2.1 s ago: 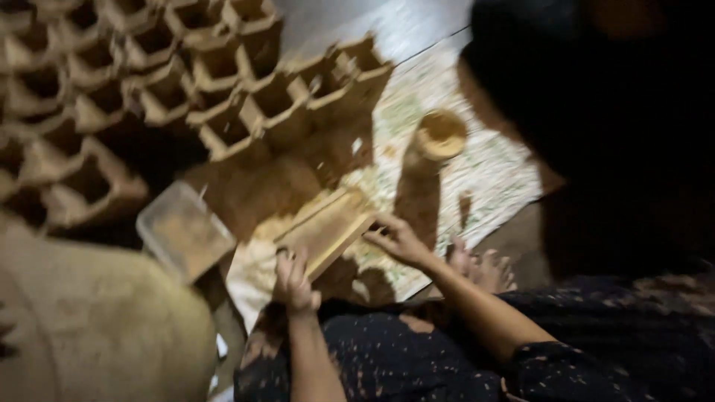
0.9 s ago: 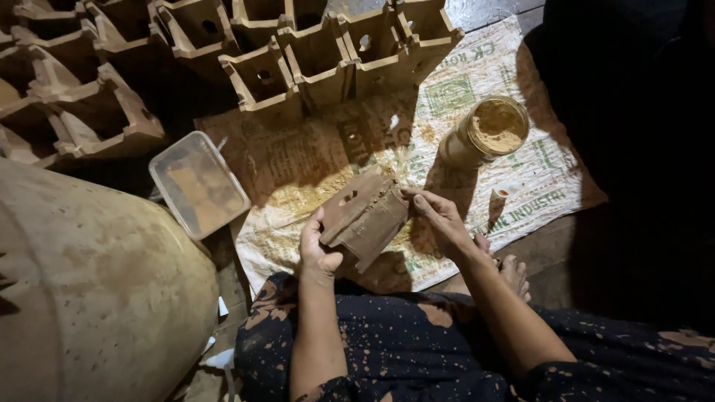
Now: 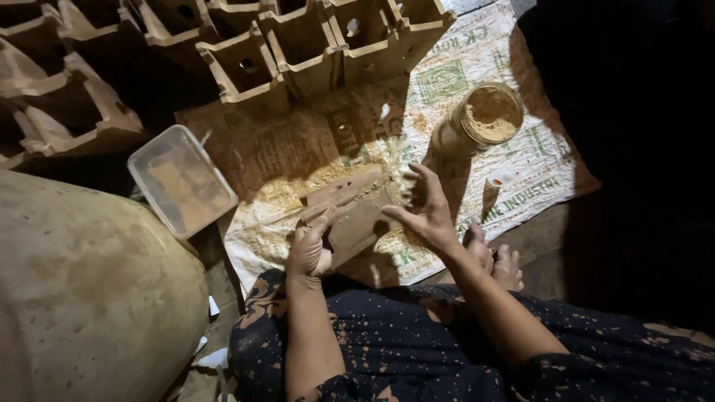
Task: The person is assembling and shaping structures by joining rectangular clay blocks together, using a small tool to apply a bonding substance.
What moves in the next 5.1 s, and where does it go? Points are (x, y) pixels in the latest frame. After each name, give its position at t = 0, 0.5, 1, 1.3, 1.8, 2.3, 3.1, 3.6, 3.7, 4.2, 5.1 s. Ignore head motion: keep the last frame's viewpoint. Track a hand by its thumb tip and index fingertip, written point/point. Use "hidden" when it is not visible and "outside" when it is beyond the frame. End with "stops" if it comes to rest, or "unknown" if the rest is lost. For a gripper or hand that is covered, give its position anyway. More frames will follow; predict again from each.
left hand: (336, 207)/(331, 208) (340, 216)/(336, 220) (340, 216)/(335, 217) (344, 215)/(339, 210) (336, 220)/(332, 216) (339, 228)/(336, 238) (315, 204)/(323, 210) (318, 216)/(326, 214) (321, 213)/(339, 218) (336, 218)/(349, 231) (326, 211)/(333, 234)
right hand: (381, 208)/(412, 163) (368, 199)/(383, 158) (380, 195)/(393, 165) (371, 198)/(384, 167) (379, 210)/(389, 169) (408, 179)/(400, 173) (359, 215)/(370, 182) (395, 185)/(395, 172) (388, 186)/(392, 171) (403, 187)/(398, 179) (394, 185)/(391, 181)

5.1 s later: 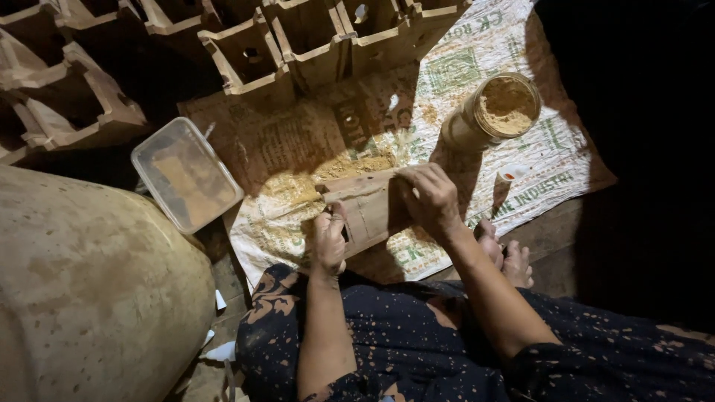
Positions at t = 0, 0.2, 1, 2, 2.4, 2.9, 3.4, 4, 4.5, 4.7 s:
hollow rectangular clay block: (365, 208) (364, 207) (366, 201) (361, 200) (348, 196) (344, 190) (353, 194) (359, 199) stops
left hand: (331, 205)/(338, 228) (337, 207)/(347, 230) (337, 212)/(349, 228) (320, 201)/(331, 217) (313, 193)/(317, 202) (303, 201)/(318, 214) (316, 201)/(330, 214) (321, 201)/(338, 210) (321, 200)/(337, 210) (319, 199)/(332, 214)
right hand: (400, 179)/(397, 174) (390, 186)/(390, 182) (391, 179)/(407, 154) (433, 143)/(432, 137) (488, 112)/(504, 111) (488, 111)/(491, 117) (406, 195)/(408, 191) (405, 210)/(406, 190) (401, 209)/(412, 190) (403, 209)/(410, 185)

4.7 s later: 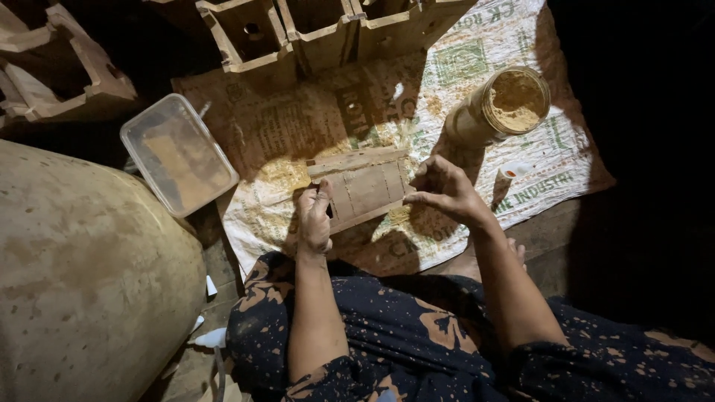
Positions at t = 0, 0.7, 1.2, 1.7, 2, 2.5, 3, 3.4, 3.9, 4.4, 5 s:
left hand: (320, 185)/(333, 201) (337, 188)/(340, 208) (332, 188)/(332, 174) (326, 184)/(321, 166) (328, 178)/(335, 171) (330, 184)/(331, 170) (336, 189)/(341, 178) (333, 187)/(342, 179) (335, 183)/(337, 171) (338, 183)/(341, 173) (335, 184)/(332, 168)
right hand: (406, 199)/(415, 176) (402, 201)/(416, 178) (431, 158)/(434, 145) (504, 109)/(507, 112) (483, 144)/(479, 136) (406, 197)/(410, 184) (406, 202)/(420, 177) (412, 198)/(420, 176) (395, 200)/(411, 170) (392, 197)/(413, 168) (500, 96)/(505, 99)

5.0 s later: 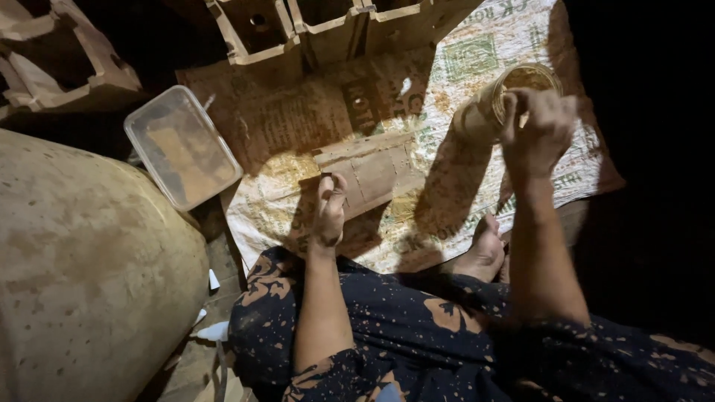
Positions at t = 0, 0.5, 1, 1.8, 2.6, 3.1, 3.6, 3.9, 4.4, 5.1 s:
left hand: (340, 180)/(337, 164) (334, 182)/(330, 167) (339, 173)/(344, 167) (336, 180)/(332, 167) (327, 179)/(353, 188) (328, 183)/(340, 201) (328, 187)/(350, 185) (322, 183)/(341, 199) (332, 185)/(338, 174) (331, 175)/(347, 193)
right hand: (508, 94)/(513, 97) (504, 100)/(510, 104) (398, 184)/(392, 182) (396, 201)/(379, 194) (374, 209)/(366, 207) (515, 108)/(523, 107) (473, 132)/(474, 148) (407, 179)/(398, 178) (405, 193)/(394, 197) (396, 199)/(377, 195)

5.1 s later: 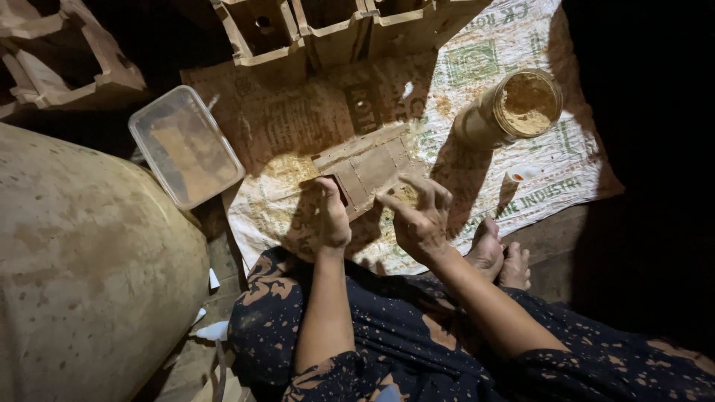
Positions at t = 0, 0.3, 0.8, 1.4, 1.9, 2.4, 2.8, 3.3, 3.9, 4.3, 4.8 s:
hollow rectangular clay block: (368, 170) (371, 169) (374, 171) (377, 173) (383, 175) (382, 175) (383, 174) (382, 172) (374, 173) stops
left hand: (334, 175)/(349, 193) (322, 183)/(346, 201) (327, 181)/(339, 199) (346, 174)/(351, 192) (351, 182)/(352, 172) (358, 183)/(354, 171) (351, 175)/(356, 166) (335, 174)/(352, 170) (326, 181)/(335, 196) (322, 184)/(335, 196) (337, 174)/(338, 176)
right hand: (399, 200)/(379, 196) (395, 205)/(376, 194) (516, 107)/(517, 106) (441, 185)/(438, 162) (372, 215)/(377, 201) (373, 209)/(378, 197) (377, 197)/(382, 188) (376, 198)/(385, 192) (521, 110)/(526, 112) (509, 121)/(521, 117) (391, 196)/(386, 196)

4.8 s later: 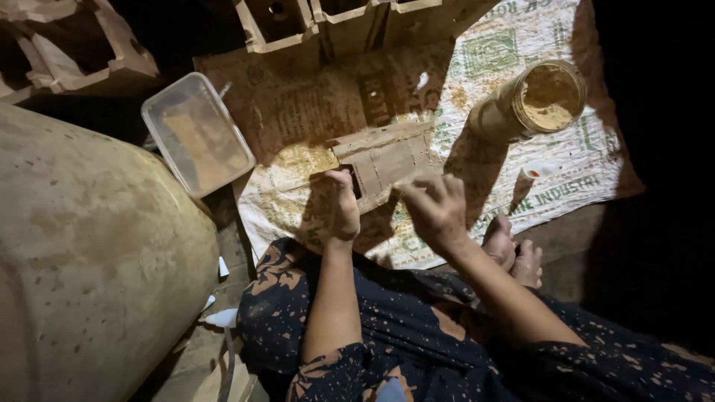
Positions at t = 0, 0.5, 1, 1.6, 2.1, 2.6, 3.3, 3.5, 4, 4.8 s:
hollow rectangular clay block: (384, 165) (384, 163) (385, 164) (389, 167) (395, 171) (398, 175) (396, 177) (397, 177) (394, 176) (392, 173)
left hand: (350, 166)/(352, 169) (344, 174)/(342, 165) (339, 170)/(353, 167) (334, 175)/(348, 190) (359, 171)/(364, 185) (369, 172)/(373, 166) (367, 170)/(374, 171) (363, 165)/(361, 166) (346, 162)/(361, 186) (332, 178)/(347, 192)
right hand: (405, 189)/(400, 188) (395, 207)/(378, 203) (403, 196)/(400, 201) (556, 93)/(556, 117) (396, 201)/(403, 200) (392, 201)/(401, 185) (392, 203)/(404, 184) (390, 194)/(403, 182) (422, 166)/(422, 159) (544, 98)/(550, 111)

